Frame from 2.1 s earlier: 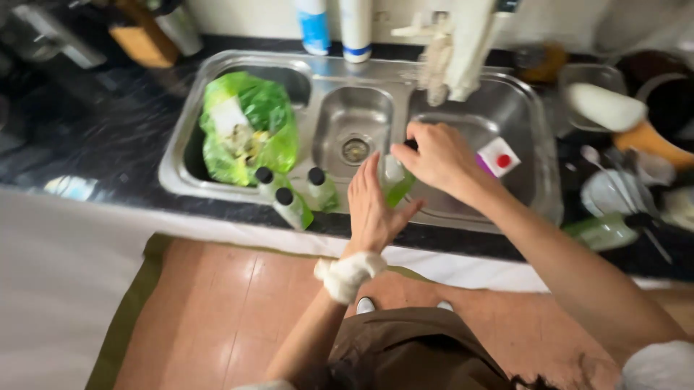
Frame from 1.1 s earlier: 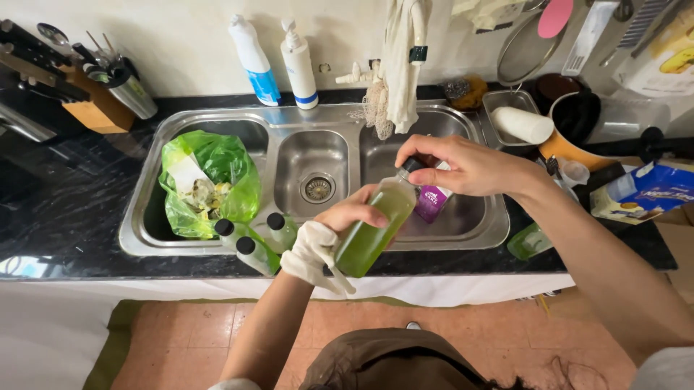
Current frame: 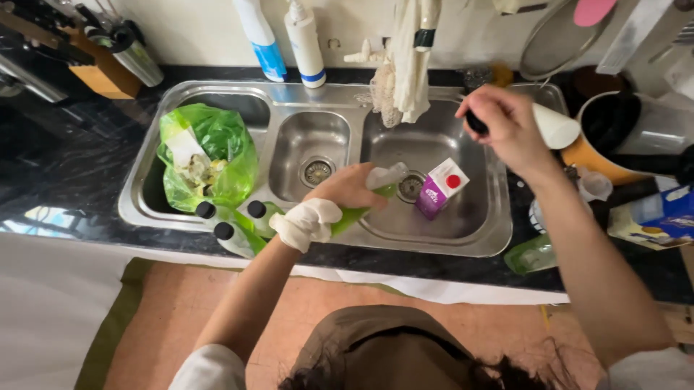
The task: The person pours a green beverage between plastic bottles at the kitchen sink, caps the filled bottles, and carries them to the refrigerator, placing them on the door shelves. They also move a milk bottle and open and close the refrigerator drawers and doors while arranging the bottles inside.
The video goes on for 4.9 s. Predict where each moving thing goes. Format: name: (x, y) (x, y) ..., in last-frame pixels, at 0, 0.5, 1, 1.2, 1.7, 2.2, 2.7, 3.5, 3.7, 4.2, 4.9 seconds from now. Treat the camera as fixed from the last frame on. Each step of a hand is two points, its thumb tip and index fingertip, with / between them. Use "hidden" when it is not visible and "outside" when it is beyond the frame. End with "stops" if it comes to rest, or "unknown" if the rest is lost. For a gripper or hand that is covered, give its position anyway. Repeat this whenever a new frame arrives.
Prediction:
plastic bottle of green drink: (363, 197) (380, 181) (381, 177) (384, 176) (411, 168) (390, 219) (377, 242) (392, 251) (402, 268) (397, 222) (423, 243)
black bottle cap: (477, 121) (472, 140) (474, 154) (474, 161) (459, 141) (428, 156) (423, 178) (427, 176) (433, 186) hidden hidden
left hand: (383, 207)/(378, 180) (380, 204)/(370, 174) (363, 195)/(361, 173) (361, 192)/(361, 173) (413, 192)/(412, 151) (402, 221)/(417, 184) (374, 220)/(423, 228) (383, 220)/(440, 238) (380, 224)/(448, 250) (417, 207)/(414, 182) (454, 221)/(479, 231)
right hand: (473, 101)/(463, 118) (461, 123)/(458, 139) (461, 142)/(459, 155) (457, 147)/(454, 157) (455, 152)/(454, 134) (440, 168)/(421, 145) (437, 193)/(418, 172) (436, 201)/(416, 176) (446, 211)/(421, 186) (399, 123)/(401, 128) (480, 157)/(466, 151)

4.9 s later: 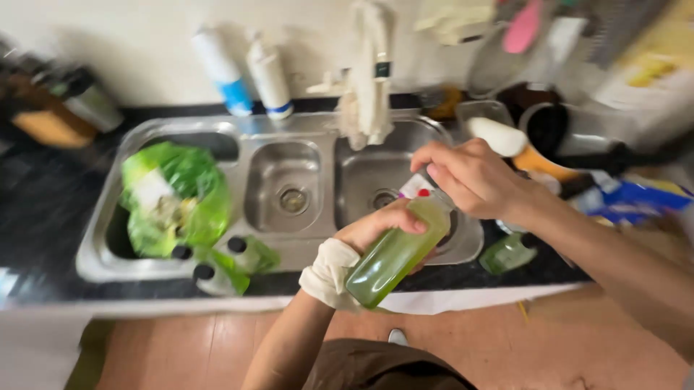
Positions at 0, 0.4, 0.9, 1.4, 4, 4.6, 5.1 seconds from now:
plastic bottle of green drink: (399, 251) (523, 345) outside outside hidden hidden outside
left hand: (423, 227)/(446, 234) (571, 349)/(593, 351) outside outside unknown
right hand: (437, 170)/(425, 166) (659, 290)/(639, 275) outside outside unknown

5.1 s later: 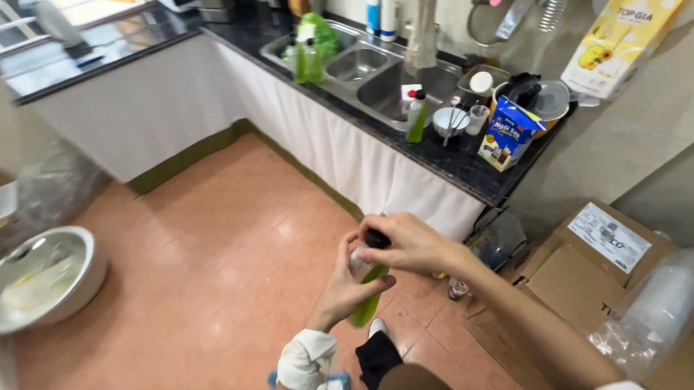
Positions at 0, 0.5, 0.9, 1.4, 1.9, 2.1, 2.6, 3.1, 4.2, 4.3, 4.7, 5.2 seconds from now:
plastic bottle of green drink: (368, 282) (382, 110) (391, 119) (374, 91) stops
plastic bottle of green drink: (303, 65) (303, 65) (303, 65) (298, 66) (287, 34) (301, 19) outside outside (353, 15) (353, 15) (354, 20) (351, 29)
black bottle cap: (376, 238) (388, 92) (384, 84) (380, 75) (376, 67) stops
black bottle cap: hidden (293, 39) (293, 39) (294, 45) outside outside outside hidden (386, 47) (386, 47) (388, 45) (373, 10)
left hand: (388, 282)/(366, 238) (315, 149)/(313, 146) (285, 96)/(285, 96) (307, 74)/(291, 63) (296, 51)/(288, 41) (307, 30)/(306, 20) outside outside (351, 22)/(358, 23) (351, 23)/(356, 25) (353, 27)/(352, 31) (356, 34)/(367, 41)
right hand: (361, 257)/(364, 241) (383, 111)/(394, 100) (395, 121)/(409, 111) (361, 70)/(379, 67) (288, 19)/(304, 23) (305, 2)/(313, 12) outside outside (399, 57)/(393, 64) (398, 56)/(394, 64) (390, 57)/(394, 66) (377, 34)/(384, 26)

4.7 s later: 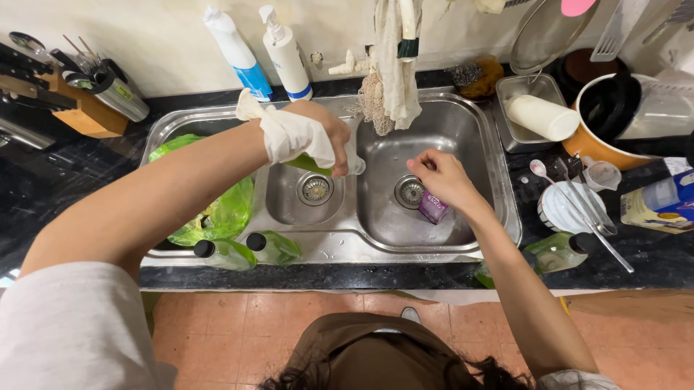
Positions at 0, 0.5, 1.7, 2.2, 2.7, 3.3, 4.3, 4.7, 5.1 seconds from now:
plastic bottle of green drink: (323, 158) (334, 183) (341, 263) (350, 246) (356, 245) (374, 243) (446, 284) (434, 280) (434, 280)
plastic bottle of green drink: (275, 248) (275, 248) (275, 248) (275, 248) (275, 248) (275, 248) (275, 248) (280, 261) (296, 256)
black bottle cap: (429, 166) (409, 150) hidden hidden hidden (389, 195) (466, 281) (451, 277) (451, 277)
black bottle cap: (256, 242) (256, 242) (256, 242) (256, 242) (256, 242) (256, 242) (256, 242) (263, 252) (284, 234)
left hand: (320, 167)/(330, 178) (364, 191)/(371, 175) (365, 217)/(410, 230) (398, 219)/(401, 215) (406, 216)/(409, 214) (415, 241)/(394, 204) (455, 301)/(430, 249) (306, 311)/(287, 303) (304, 274)/(274, 241)
right hand: (410, 163)/(417, 168) (407, 166)/(403, 140) (399, 165)/(385, 163) (405, 164)/(394, 162) (412, 165)/(401, 163) (397, 201)/(393, 170) (494, 279)/(495, 253) (260, 268)/(281, 237) (275, 232)/(294, 228)

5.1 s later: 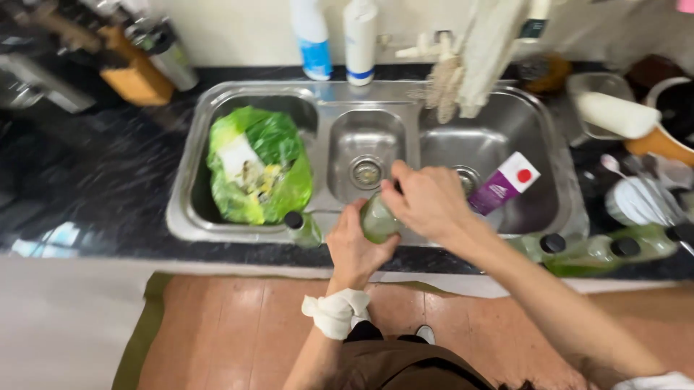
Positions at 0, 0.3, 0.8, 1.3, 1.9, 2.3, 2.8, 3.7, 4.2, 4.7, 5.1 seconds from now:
plastic bottle of green drink: (381, 217) (416, 246) (428, 252) (445, 207) (411, 172) (414, 152) (431, 150) (458, 219) (461, 207) (488, 247) (472, 229)
black bottle cap: (397, 186) (470, 175) (502, 175) (510, 129) (608, 127) (604, 157) (660, 148) (576, 152) (529, 154) hidden hidden
left hand: (395, 232)/(366, 199) (411, 251)/(445, 234) (403, 217)/(452, 268) (440, 186)/(485, 218) (429, 183)/(424, 153) (425, 162)/(411, 154) (453, 162)/(458, 143) (490, 188)/(496, 218) (505, 199)/(493, 190) (495, 211)/(520, 265) (489, 199)/(515, 245)
right hand: (384, 185)/(398, 185) (441, 180)/(455, 180) (479, 182)/(477, 169) (531, 139)/(517, 122) (627, 124)/(605, 111) (615, 157)/(595, 142) (680, 123)/(644, 140) (510, 163)/(515, 167) (536, 115)/(526, 151) (577, 189)/(560, 181) (565, 192)/(558, 180)

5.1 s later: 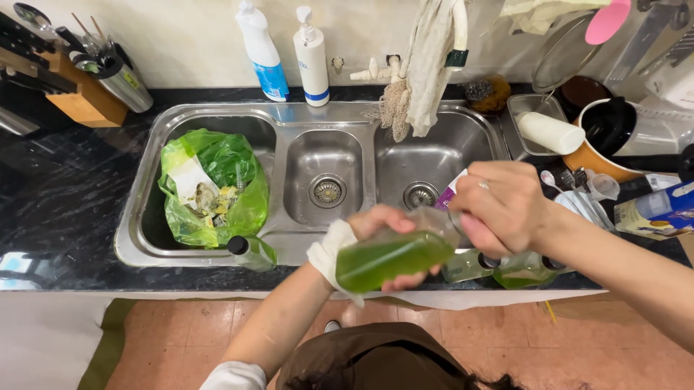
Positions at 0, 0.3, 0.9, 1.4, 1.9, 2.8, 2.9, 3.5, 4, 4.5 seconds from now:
plastic bottle of green drink: (397, 252) (389, 234) (398, 240) (396, 258) (390, 261) (403, 263) stops
plastic bottle of green drink: (254, 253) (254, 253) (254, 253) (254, 253) (260, 247) (357, 245) (364, 238) (379, 195) (377, 191) (360, 209)
black bottle cap: hidden hidden (411, 195) hidden hidden (416, 251) stops
black bottle cap: (237, 245) (237, 245) (237, 245) (237, 245) (246, 231) (400, 182) (415, 170) (429, 147) (430, 144) hidden
left hand: (407, 224)/(438, 266) (416, 210)/(422, 234) (421, 246)/(416, 215) (388, 273)/(365, 238) (277, 243)/(249, 235) (354, 239)/(382, 235) (365, 240)/(389, 229) (387, 220)/(372, 180) (380, 217)/(369, 169) (372, 223)/(352, 183)
right hand: (466, 218)/(459, 208) (445, 183)/(440, 181) (411, 198)/(406, 181) (391, 244)/(403, 231) (380, 244)/(408, 231) (392, 182)/(405, 181) (400, 175)/(412, 174) (415, 175)/(411, 144) (419, 175)/(410, 146) (456, 139)/(451, 127)

